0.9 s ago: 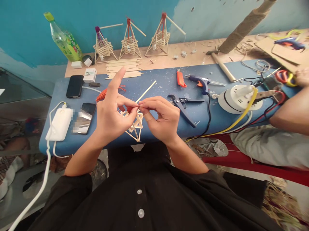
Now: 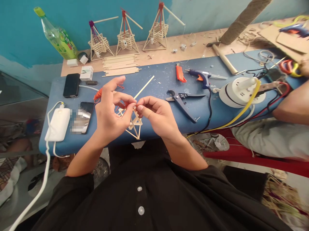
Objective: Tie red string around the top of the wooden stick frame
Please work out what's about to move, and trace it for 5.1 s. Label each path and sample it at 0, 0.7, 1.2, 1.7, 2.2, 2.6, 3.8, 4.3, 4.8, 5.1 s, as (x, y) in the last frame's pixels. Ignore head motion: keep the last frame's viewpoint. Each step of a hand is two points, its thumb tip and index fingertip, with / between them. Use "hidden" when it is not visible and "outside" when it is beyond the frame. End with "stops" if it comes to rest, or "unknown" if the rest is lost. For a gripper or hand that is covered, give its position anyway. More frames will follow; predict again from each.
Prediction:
wooden stick pyramid frame: (134, 123) (134, 123) (131, 121) (130, 120) (130, 120) (130, 120) (130, 119) (130, 118) (132, 118) (135, 110)
short red binding string: (136, 105) (134, 107) (129, 108) (129, 106) (129, 106) (129, 107) (129, 107) (129, 106) (132, 105) (136, 96)
left hand: (134, 105)/(126, 81) (129, 109)/(123, 92) (118, 103)/(104, 113) (132, 135)/(120, 103) (128, 128)/(124, 109) (129, 126)/(124, 109) (127, 130)/(118, 103) (117, 124)/(112, 116) (114, 116)/(117, 116) (119, 109)/(122, 108)
right hand: (133, 107)/(136, 108) (133, 107)/(135, 107) (138, 109)/(136, 113) (142, 125)/(143, 112) (134, 129)/(132, 111) (134, 127)/(138, 116) (138, 139)/(139, 130) (136, 136)/(138, 135) (138, 135)/(137, 139) (139, 131)/(138, 134)

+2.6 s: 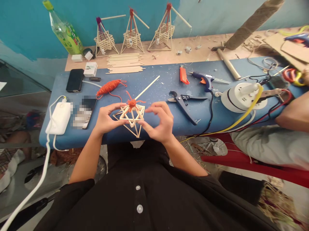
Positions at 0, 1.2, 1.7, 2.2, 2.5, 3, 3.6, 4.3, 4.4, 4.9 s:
wooden stick pyramid frame: (132, 117) (131, 117) (131, 115) (133, 116) (137, 109) (144, 97) stops
spool of orange-red string: (109, 87) (109, 87) (109, 87) (109, 87) (109, 87) (109, 87) (110, 85) (118, 173) (116, 177) (113, 189)
short red binding string: (132, 103) (131, 104) (131, 103) (135, 102) (139, 94) (147, 79) (148, 81) stops
left hand: (130, 124)/(126, 106) (128, 128)/(120, 100) (118, 120)/(114, 112) (116, 112)/(119, 113) (121, 106)/(124, 106) (129, 92)/(133, 92) (112, 92)/(109, 82) (123, 170)/(120, 154) (120, 173)/(119, 157) (121, 177)/(118, 161)
right hand: (135, 124)/(140, 114) (139, 136)/(140, 128) (136, 134)/(138, 133) (138, 133)/(137, 137) (139, 129)/(139, 132) (138, 116)/(137, 119) (142, 117)/(141, 121) (125, 167)/(125, 158) (130, 167)/(132, 168) (145, 180)/(144, 180)

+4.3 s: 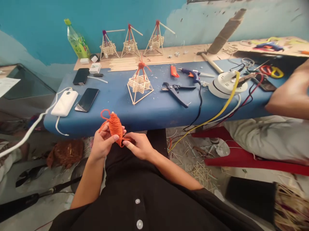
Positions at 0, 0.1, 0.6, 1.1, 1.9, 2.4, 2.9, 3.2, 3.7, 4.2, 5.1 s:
spool of orange-red string: (115, 127) (113, 134) (110, 151) (114, 165) (118, 166) (120, 160) (114, 157) (109, 152) (129, 166) (118, 166) (109, 159)
left hand: (120, 134)/(118, 125) (117, 139)/(117, 130) (118, 147)/(116, 139) (116, 163)/(118, 149) (117, 165)/(122, 152) (125, 157)/(125, 148) (117, 152)/(117, 142) (114, 148)/(111, 139) (129, 173)/(133, 159) (115, 175)/(119, 168) (115, 165)/(113, 160)
right hand: (123, 142)/(123, 136) (128, 144)/(129, 148) (141, 150)/(141, 155) (162, 145)/(159, 147) (207, 129)/(203, 131) (126, 171)/(122, 149) (138, 170)/(133, 149) (147, 150)/(145, 152) (180, 130)/(179, 131) (196, 126)/(195, 128) (216, 132)/(212, 132)

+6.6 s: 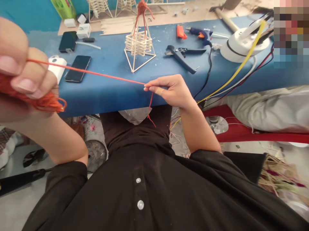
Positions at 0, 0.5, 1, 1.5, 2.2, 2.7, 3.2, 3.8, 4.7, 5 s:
spool of orange-red string: hidden (62, 48) (103, 90) (93, 101) (107, 122) (99, 122) (100, 124) (94, 112) (108, 111) (107, 113)
right hand: (148, 88)/(144, 89) (142, 94)/(135, 92) (115, 97)/(123, 106) (139, 94)/(145, 102) (75, 53)/(70, 52) (73, 54)/(72, 53) unknown

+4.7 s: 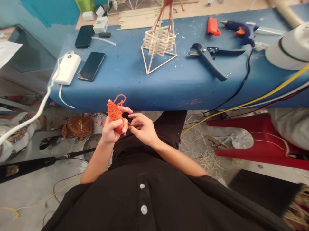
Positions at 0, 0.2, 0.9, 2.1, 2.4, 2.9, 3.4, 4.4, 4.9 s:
spool of orange-red string: (115, 116) (115, 117) (126, 121) (118, 124) (118, 121) (104, 101) (118, 30) stops
loose length of red string: hidden hidden hidden (131, 128) (131, 138) (130, 122) (145, 127) (108, 106) (140, 130)
small metal blade: (129, 124) (131, 123) (135, 123) (175, 103) (162, 117) (143, 135) (135, 118) (111, 61) (78, 42)
left hand: (123, 120)/(124, 112) (123, 121)/(125, 111) (133, 123)/(133, 119) (131, 126)/(126, 129) (128, 123)/(125, 127) (116, 100)/(115, 98) (119, 40)/(120, 24) (116, 111)/(120, 113) (145, 133)/(147, 137)
right hand: (128, 127)/(131, 127) (129, 125)/(134, 124) (131, 126)/(138, 125) (166, 108)/(170, 110) (140, 135)/(144, 134) (143, 138)/(147, 136) (147, 132)/(151, 132) (109, 68)/(117, 69) (86, 46)/(84, 45)

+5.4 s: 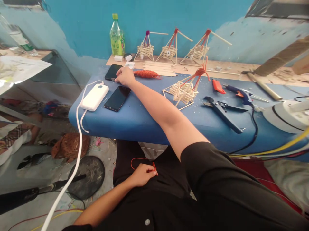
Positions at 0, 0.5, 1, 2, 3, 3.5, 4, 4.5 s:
loose length of red string: (153, 165) (152, 165) (158, 164) (181, 162) (185, 123) (183, 124) (182, 123) (186, 120)
left hand: (156, 173)/(158, 177) (154, 173)/(156, 176) (158, 172)/(154, 176) (128, 96)/(115, 79) (131, 83)/(132, 67) (115, 107)/(114, 98) (118, 115)/(116, 101) (122, 101)/(117, 82)
right hand: (115, 81)/(116, 77) (115, 75)/(118, 72) (134, 181)/(129, 159) (183, 153)/(186, 165) (187, 112)/(187, 123) stops

